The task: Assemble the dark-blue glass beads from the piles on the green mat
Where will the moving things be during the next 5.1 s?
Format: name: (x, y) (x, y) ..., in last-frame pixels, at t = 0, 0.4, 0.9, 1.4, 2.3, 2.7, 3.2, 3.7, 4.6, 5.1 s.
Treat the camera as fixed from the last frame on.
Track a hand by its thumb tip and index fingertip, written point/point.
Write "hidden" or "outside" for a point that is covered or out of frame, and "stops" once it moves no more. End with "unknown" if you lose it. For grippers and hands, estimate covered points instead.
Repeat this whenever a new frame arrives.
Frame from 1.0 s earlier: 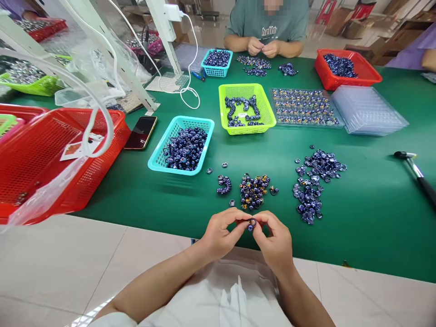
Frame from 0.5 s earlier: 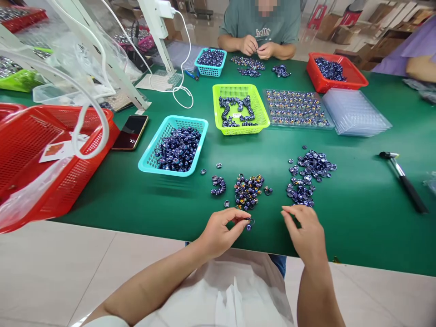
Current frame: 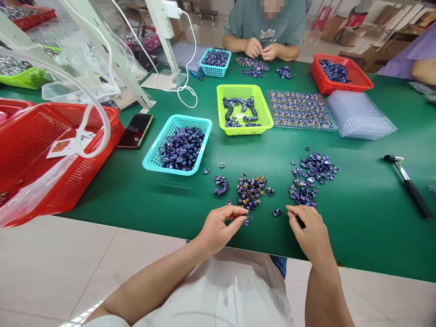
dark-blue bead assembly: (247, 221) (247, 218) (242, 215) (244, 214) (244, 217) (249, 219) (245, 227) (244, 226) (253, 238) (249, 235)
dark-blue bead cap: (277, 213) (276, 213) (279, 211) (250, 211) hidden hidden hidden hidden hidden hidden
left hand: (244, 217)/(248, 214) (245, 215)/(248, 212) (243, 214)/(244, 210) (247, 212)/(246, 209) (245, 215)/(246, 211) (245, 221)/(251, 213) (241, 223)/(247, 220) (246, 217)/(244, 213) (254, 241)/(261, 220) (251, 239)/(257, 218)
right hand: (291, 214)/(286, 209) (281, 215)/(278, 209) (280, 214)/(280, 213) (254, 218)/(252, 213) (250, 218)/(248, 213) (251, 217)/(249, 214) (245, 222)/(243, 215) (249, 224)/(244, 210) (253, 235)/(245, 229) (249, 233)/(242, 227)

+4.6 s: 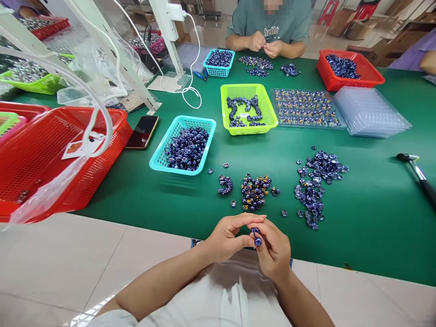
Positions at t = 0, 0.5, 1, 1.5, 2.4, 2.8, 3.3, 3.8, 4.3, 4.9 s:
dark-blue bead assembly: (257, 238) (253, 235) (247, 225) (245, 226) hidden hidden hidden hidden hidden hidden
dark-blue bead with gold fitting: (275, 191) (275, 191) (275, 191) (275, 191) (275, 191) (275, 194) (255, 226) (250, 225) (247, 225) (254, 224)
left hand: (258, 241)/(265, 220) (255, 240)/(261, 219) (249, 237)/(250, 210) (252, 232)/(254, 213) (182, 151)/(179, 141) (240, 201)/(246, 196) (252, 226)/(265, 220) (250, 225)/(254, 221) (250, 225)/(253, 228) (232, 208)/(236, 197)
right hand: (257, 235)/(249, 230) (253, 233)/(246, 227) (252, 226)/(244, 215) (248, 230)/(242, 214) (293, 208)/(289, 199) (273, 195)/(274, 193) (256, 229)/(254, 226) (248, 234)/(249, 218) (257, 228)/(248, 222) (259, 225)/(256, 228)

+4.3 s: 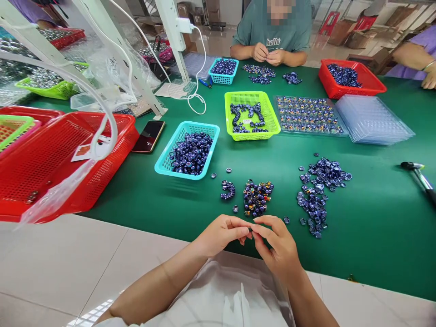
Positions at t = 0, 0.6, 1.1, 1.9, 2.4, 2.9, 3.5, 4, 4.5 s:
dark-blue bead with gold fitting: (250, 232) (256, 231) (253, 231) (253, 226) (252, 228) (248, 222) (243, 229) (250, 227) (253, 229)
dark-blue bead cap: (235, 209) (235, 209) (247, 220) (249, 223) hidden hidden hidden hidden hidden
left hand: (252, 231)/(256, 234) (234, 213)/(238, 202) (247, 223)/(251, 222) (249, 227)/(255, 220) (248, 230)/(256, 221) (248, 228)/(251, 220) (246, 223)/(247, 221) (251, 223)/(256, 220) (253, 229)/(257, 226)
right hand: (259, 234)/(250, 229) (262, 231)/(259, 234) (259, 232)/(255, 234) (259, 227)/(258, 232) (255, 229)/(255, 234) (250, 223)/(254, 227) (251, 237)/(249, 232) (257, 231)/(251, 228) (257, 226)/(256, 231)

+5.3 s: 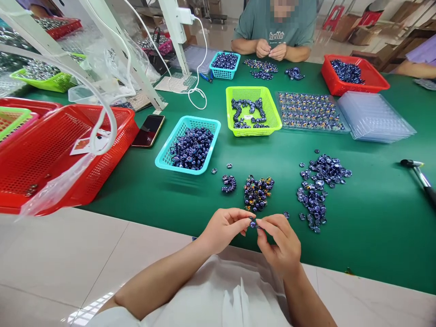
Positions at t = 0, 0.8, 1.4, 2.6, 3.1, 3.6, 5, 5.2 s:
dark-blue bead with gold fitting: (253, 223) (251, 225) (252, 224) (249, 213) (248, 215) (247, 214) (253, 227) (252, 229)
dark-blue bead cap: (286, 215) (286, 215) (286, 215) (286, 215) (255, 210) hidden hidden hidden
left hand: (255, 222)/(257, 220) (250, 222)/(256, 218) (252, 223)/(255, 215) (253, 210)/(252, 208) (255, 212)/(255, 211) (250, 211)/(250, 210) (250, 225)/(258, 221) (249, 225)/(257, 223)
right hand: (262, 231)/(256, 224) (259, 228)/(255, 223) (259, 223)/(255, 223) (286, 216)/(282, 213) (261, 221)/(257, 212) (259, 221)/(251, 211) (255, 224)/(253, 217) (254, 224)/(252, 219)

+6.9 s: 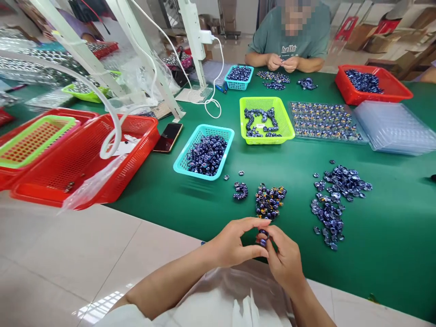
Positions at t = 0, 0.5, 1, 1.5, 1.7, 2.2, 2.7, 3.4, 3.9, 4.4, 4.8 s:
dark-blue bead with gold fitting: (263, 239) (221, 176) hidden hidden hidden hidden hidden hidden hidden hidden hidden
dark-blue bead with gold fitting: hidden hidden hidden hidden hidden hidden (275, 212) (271, 235) (267, 229) (266, 231) (266, 234)
left hand: (270, 259)/(273, 225) (221, 180)/(221, 176) (216, 165)/(199, 142) (210, 150)/(207, 132) (214, 142)/(212, 128) (218, 145)/(212, 133) (246, 199)/(257, 187) (269, 229)/(270, 228) (269, 230)/(270, 229) (261, 230)/(266, 231) (236, 201)/(241, 194)
right hand: (266, 238)/(257, 232) (260, 234)/(258, 212) (275, 237)/(267, 226) (272, 239)/(264, 230) (274, 240)/(265, 231) (291, 227)/(285, 220) (279, 214)/(274, 214) (275, 232)/(271, 235) (267, 231)/(268, 224) (271, 235)/(268, 235) (273, 235)/(270, 239)

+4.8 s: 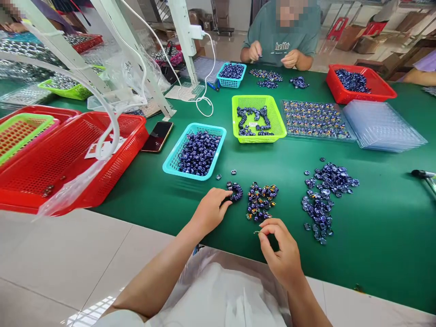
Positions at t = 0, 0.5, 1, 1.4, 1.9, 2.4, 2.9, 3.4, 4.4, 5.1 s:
dark-blue bead with gold fitting: (258, 233) (255, 232) (259, 232) (259, 232) (256, 235) (257, 227) (255, 228) (251, 222) (254, 226) (259, 225)
dark-blue bead cap: hidden hidden hidden (229, 205) (254, 224) (255, 227) hidden hidden hidden hidden
left hand: (229, 200)/(234, 193) (236, 203)/(238, 198) (227, 205)/(231, 197) (229, 207)/(231, 202) (255, 230)/(257, 221) (256, 234)/(257, 224) (255, 233)/(257, 225) (252, 225)/(253, 220) (251, 228)/(256, 225) (257, 230)/(264, 223)
right hand: (265, 234)/(262, 238) (261, 234)/(259, 238) (264, 233)/(263, 239) (265, 233)/(263, 238) (261, 240)/(259, 240) (261, 229)/(260, 235) (257, 226)/(259, 233) (256, 224)/(255, 228) (259, 238)/(249, 234) (263, 229)/(261, 232)

